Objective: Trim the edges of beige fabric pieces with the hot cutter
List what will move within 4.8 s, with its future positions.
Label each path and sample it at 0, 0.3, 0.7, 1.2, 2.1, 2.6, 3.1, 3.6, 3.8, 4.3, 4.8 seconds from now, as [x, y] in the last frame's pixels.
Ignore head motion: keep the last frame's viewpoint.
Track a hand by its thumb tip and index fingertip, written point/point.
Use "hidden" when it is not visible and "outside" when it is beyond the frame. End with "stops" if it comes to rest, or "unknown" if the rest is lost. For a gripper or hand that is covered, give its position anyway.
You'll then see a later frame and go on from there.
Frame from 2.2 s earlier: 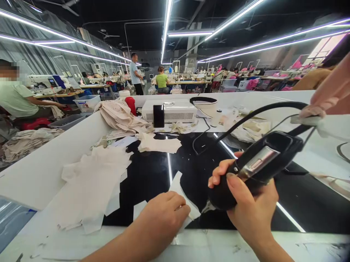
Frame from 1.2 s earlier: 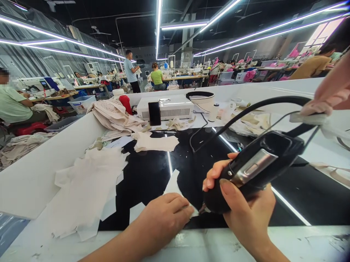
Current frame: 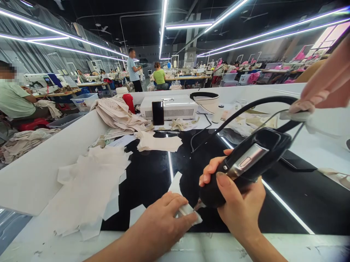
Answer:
black handheld hot cutter: [246, 164] [242, 160] [238, 160] [235, 162] [239, 165] [234, 161] [230, 158] [231, 161] [232, 162] [237, 163] [237, 161]
pale beige fabric piece: [179, 204] [180, 205] [180, 205] [180, 208] [180, 223] [181, 225] [181, 227] [178, 228] [174, 226] stops
left hand: [186, 219]/[197, 217] [189, 220]/[198, 218] [189, 220]/[198, 219] [191, 229]/[197, 215] [181, 220]/[187, 211] [182, 220]/[189, 213] [182, 221]/[190, 213] [180, 203]/[185, 203] [176, 195]/[185, 199] [176, 207]/[184, 205] [178, 212]/[185, 206]
right hand: [214, 168]/[224, 156] [210, 164]/[221, 152] [206, 163]/[218, 151] [204, 165]/[217, 154] [207, 169]/[219, 156] [204, 163]/[217, 152] [201, 159]/[213, 150] [201, 164]/[214, 152] [202, 166]/[215, 155] [205, 168]/[218, 155] [205, 163]/[217, 153]

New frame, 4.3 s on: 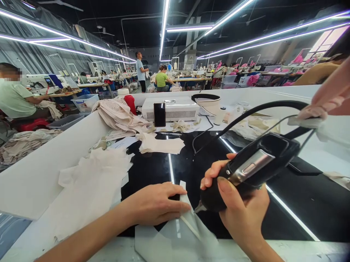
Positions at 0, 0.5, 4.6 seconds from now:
black handheld hot cutter: [250, 169] [249, 166] [271, 142]
pale beige fabric piece: [179, 234] [180, 233] [170, 193]
left hand: [181, 213]/[189, 210] [183, 219]/[190, 211] [161, 173]/[156, 183]
right hand: [216, 173]/[228, 159] [215, 168]/[227, 157] [163, 183]/[168, 183]

